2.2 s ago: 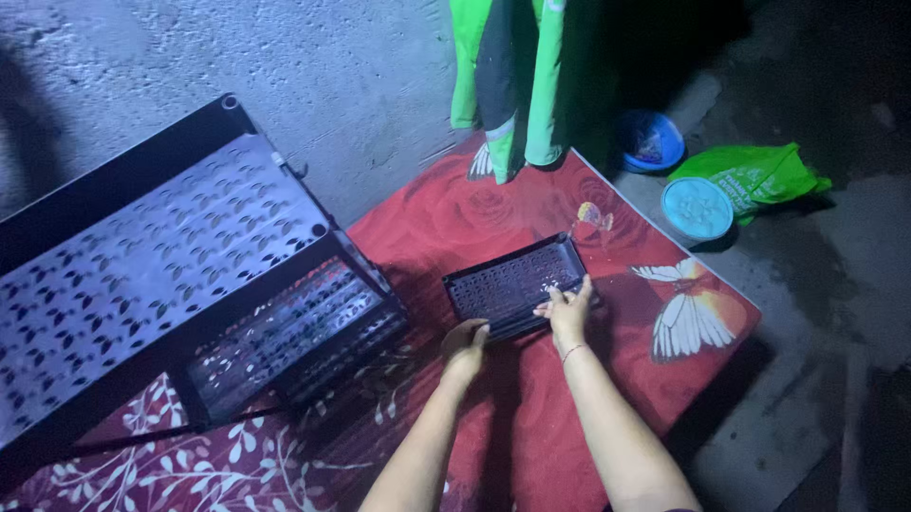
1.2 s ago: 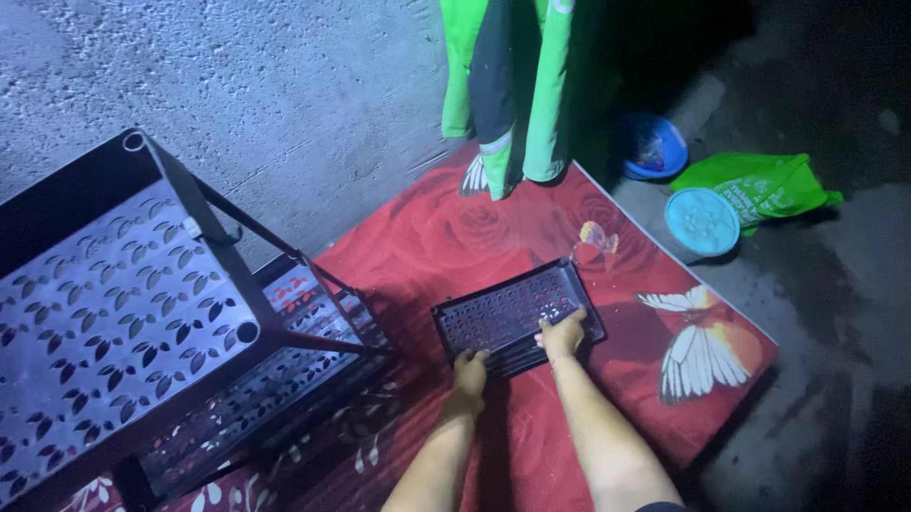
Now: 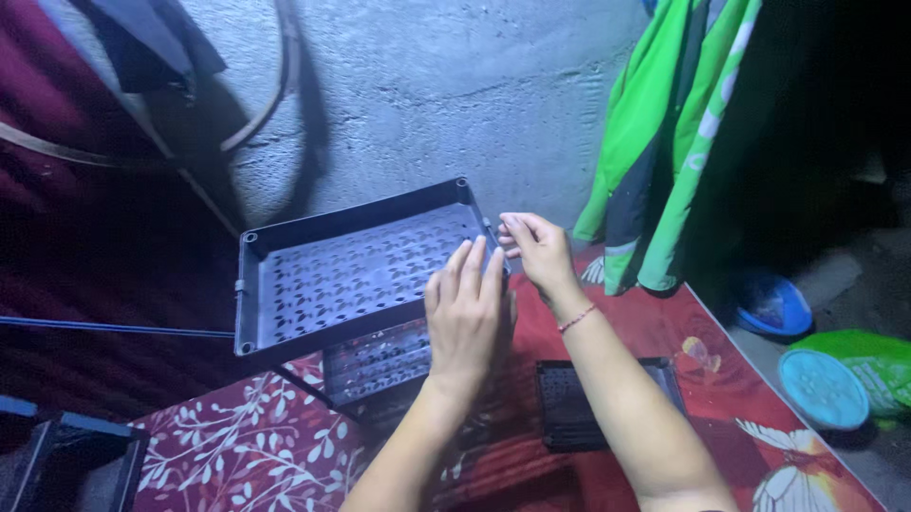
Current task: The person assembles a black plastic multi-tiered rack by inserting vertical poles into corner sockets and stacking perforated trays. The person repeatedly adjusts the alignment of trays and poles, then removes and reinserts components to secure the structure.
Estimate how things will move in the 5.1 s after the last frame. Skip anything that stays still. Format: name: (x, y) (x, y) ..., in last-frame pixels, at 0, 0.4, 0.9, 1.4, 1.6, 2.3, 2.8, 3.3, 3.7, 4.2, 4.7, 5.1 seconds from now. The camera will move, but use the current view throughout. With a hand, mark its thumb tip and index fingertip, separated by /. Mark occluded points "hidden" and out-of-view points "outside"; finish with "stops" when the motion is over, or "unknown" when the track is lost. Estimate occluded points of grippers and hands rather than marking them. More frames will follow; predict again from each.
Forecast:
small black plastic hook: (490, 226) (487, 224) (485, 228) (502, 199) (527, 228) hidden hidden hidden hidden hidden hidden hidden
left hand: (512, 296)/(501, 253) (497, 293)/(497, 261) (497, 297)/(497, 266) (499, 299)/(499, 266) (506, 306)/(492, 258) (585, 442)/(587, 415) (569, 465)/(574, 443) (565, 438)/(571, 413) (299, 365)/(296, 346) (239, 298)/(241, 278) (236, 303)/(239, 290) (235, 299)/(236, 290)
right hand: (511, 220)/(502, 219) (489, 223)/(492, 222) (488, 225)/(492, 227) (513, 184)/(511, 186) (547, 217)/(540, 218) (598, 389)/(598, 388) (583, 409)/(587, 406) (586, 378)/(589, 374) (499, 277)/(502, 274) (260, 320)/(273, 262) (268, 324)/(282, 286) (269, 325)/(283, 289)

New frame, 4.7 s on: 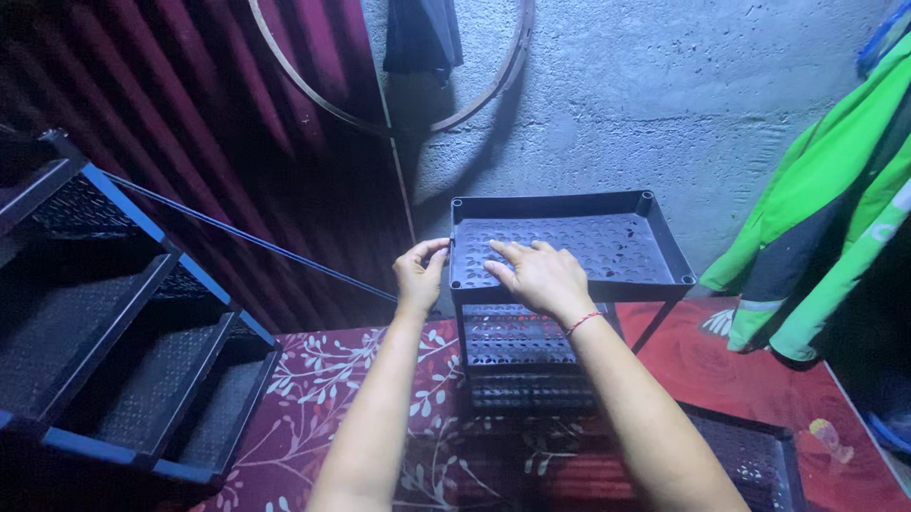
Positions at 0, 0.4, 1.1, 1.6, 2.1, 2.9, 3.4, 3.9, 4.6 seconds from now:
small black plastic hook: (450, 243) (450, 239) (518, 228) (736, 313) hidden hidden hidden hidden hidden
left hand: (444, 249)/(448, 240) (443, 246)/(445, 239) (508, 229)/(506, 223) (678, 336)/(692, 308) (701, 415)/(703, 400) (656, 421)/(658, 412) (657, 331)/(665, 301) (689, 307)/(667, 294) (682, 307)/(663, 291)
right hand: (487, 268)/(494, 243) (488, 269)/(494, 245) (512, 250)/(521, 213) (732, 316)/(732, 304) (690, 433)/(695, 430) (695, 393)/(695, 397) (669, 305)/(649, 293) (665, 305)/(652, 308) (675, 303)/(655, 309)

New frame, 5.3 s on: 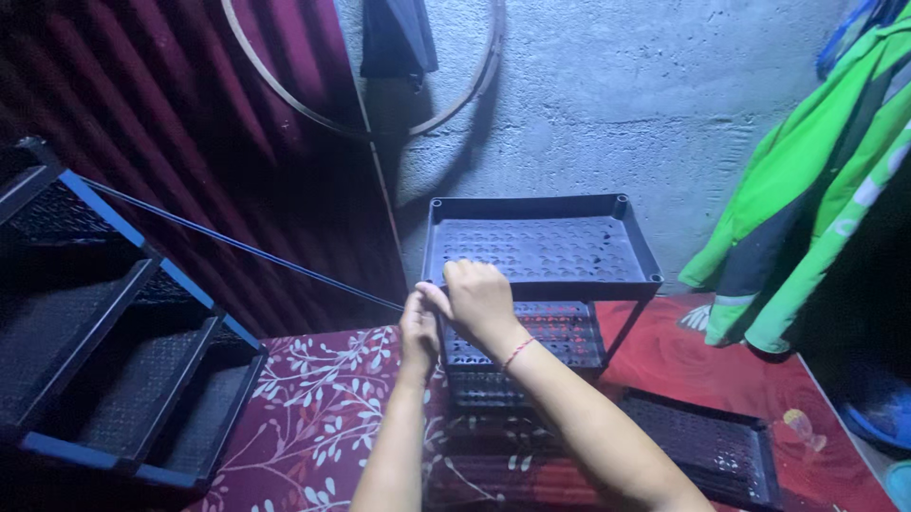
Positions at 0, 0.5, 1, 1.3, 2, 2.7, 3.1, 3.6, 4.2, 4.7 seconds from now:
black perforated plastic tray: (538, 247) (539, 249) (553, 245) (554, 239) (424, 277) (466, 235) (485, 238) (480, 236) (489, 236) (494, 224)
black plastic tiered rack: (527, 341) (530, 344) (538, 344) (540, 353) (458, 380) (471, 331) (491, 333) (495, 326) (484, 324) (491, 318)
black rack pole: (625, 330) (625, 330) (639, 325) (644, 304) hidden hidden hidden hidden hidden hidden
left hand: (416, 316)/(437, 295) (421, 298)/(444, 287) (435, 308)/(450, 287) (466, 312)/(474, 282) (529, 333)/(527, 315) (518, 360)/(519, 352) (560, 300)/(545, 288) (570, 280)/(572, 269) (580, 292)/(582, 280) (601, 294)/(594, 281)
right hand: (418, 287)/(449, 280) (410, 289)/(441, 296) (428, 285)/(452, 294) (451, 276)/(475, 294) (462, 330)/(503, 315) (508, 287)/(530, 290) (612, 252)/(589, 256) (574, 277)/(583, 259) (554, 279)/(583, 273) (552, 273)/(588, 270)

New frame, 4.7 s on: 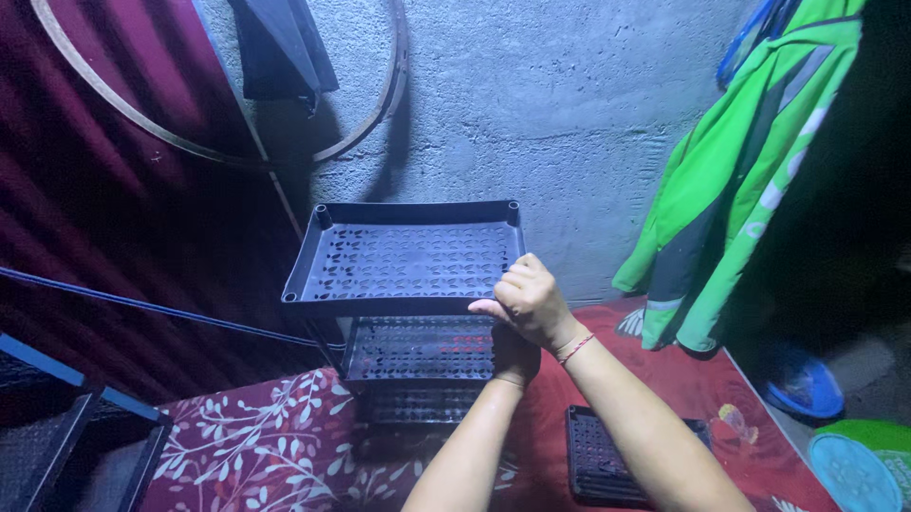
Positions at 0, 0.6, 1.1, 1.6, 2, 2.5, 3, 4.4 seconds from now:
black perforated plastic tray: (410, 259) (417, 250) (423, 253) (449, 244) (473, 249) (488, 252) (487, 241) (406, 284)
black plastic tiered rack: (427, 351) (433, 347) (433, 349) (432, 355) (448, 375) (448, 372) (446, 370) (446, 410)
black rack pole: hidden hidden hidden (327, 329) (260, 359) (264, 353) (272, 338) hidden
left hand: (535, 316)/(527, 303) (524, 306)/(531, 295) (531, 324)/(530, 310) (342, 308)/(314, 296) (403, 313)/(410, 306) (417, 317)/(402, 283) (424, 318)/(428, 333) (347, 371)/(373, 359)
right hand: (472, 311)/(509, 304) (475, 299)/(513, 296) (482, 294)/(521, 293) (518, 278)/(552, 275) (419, 303)/(446, 276) (388, 288)/(419, 305) (397, 265)/(429, 292) (409, 378)/(446, 368)

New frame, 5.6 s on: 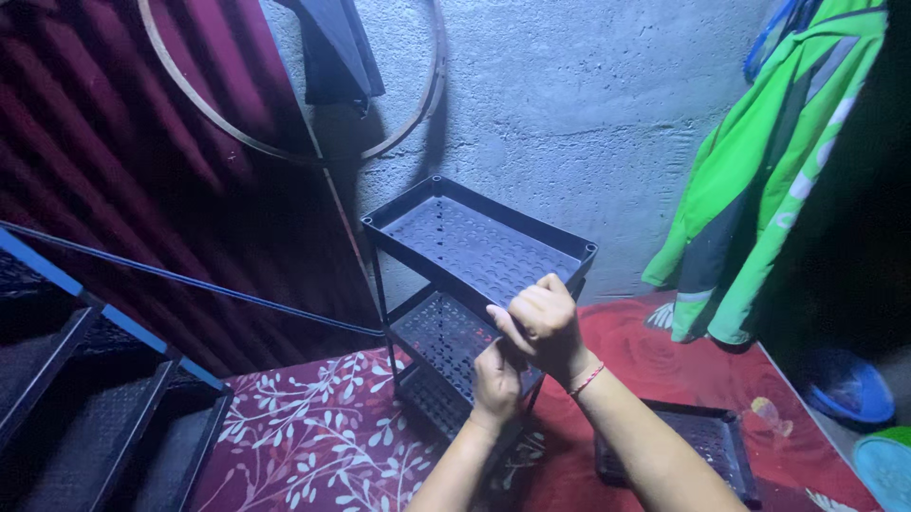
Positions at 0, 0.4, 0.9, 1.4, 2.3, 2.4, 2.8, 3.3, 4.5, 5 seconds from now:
black perforated plastic tray: (477, 252) (416, 286) (468, 261) (464, 255) (514, 255) (509, 256) (475, 315) (467, 314) (509, 245) (638, 312)
black plastic tiered rack: (453, 348) (446, 363) (468, 349) (470, 347) (498, 354) (497, 356) (478, 392) (474, 397) (484, 356) (484, 356)
black rack pole: hidden hidden (562, 347) (552, 352) (581, 335) stops
left hand: (513, 348)/(524, 351) (531, 342)/(525, 310) (371, 334)/(347, 329) (368, 301)/(372, 286) (423, 317)/(440, 307) (416, 321)/(432, 309) (383, 320)/(400, 333) (380, 314)/(397, 328) (409, 338)/(365, 318) (523, 373)/(497, 321)
right hand: (489, 308)/(523, 325) (486, 331)/(524, 317) (536, 310)/(569, 295) (555, 289)/(575, 266) (402, 300)/(430, 300) (398, 302)/(427, 300) (450, 336)/(466, 315) (502, 319)/(517, 324) (551, 283)/(541, 292) (734, 343)/(726, 329)

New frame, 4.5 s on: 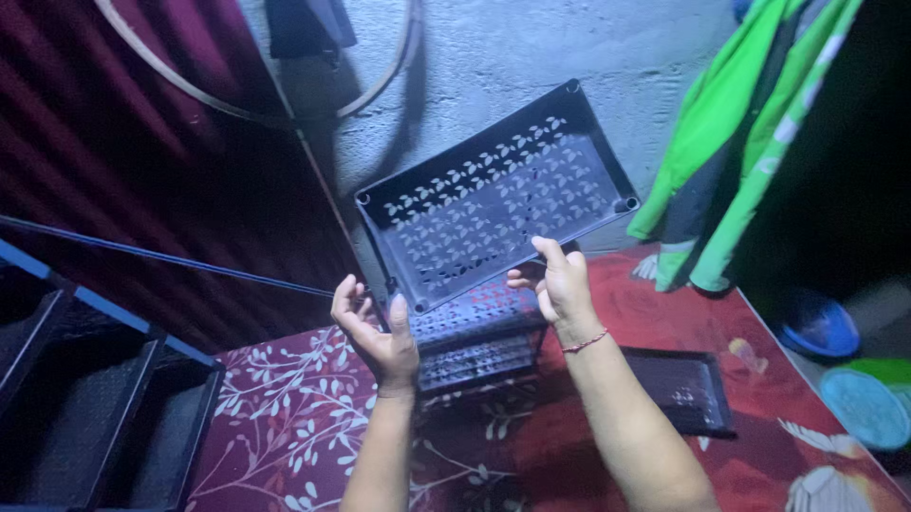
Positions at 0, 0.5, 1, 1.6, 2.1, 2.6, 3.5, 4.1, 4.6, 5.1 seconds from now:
black perforated plastic tray: (495, 199) (615, 257) (695, 333) (665, 364) (657, 373) stops
black rack pole: (570, 289) (570, 289) (570, 289) (570, 289) (570, 289) (570, 289) (576, 299) (572, 299) (582, 259) (636, 320)
left hand: (399, 298)/(352, 281) (515, 325)/(487, 276) (617, 346)/(602, 312) (592, 385)/(589, 352) (599, 390)/(587, 357) (593, 391)/(595, 376) (543, 333)/(548, 323) (543, 331)/(549, 318) (544, 334)/(550, 320) (552, 331)/(550, 316)
right hand: (539, 237)/(530, 247) (719, 285)/(711, 271) (800, 371)/(810, 365) (745, 386)/(752, 380) (718, 392)/(734, 385) (686, 371)/(719, 357) (562, 291)/(557, 311) (556, 298)/(558, 312) (558, 259)/(560, 287) (618, 326)/(615, 332)

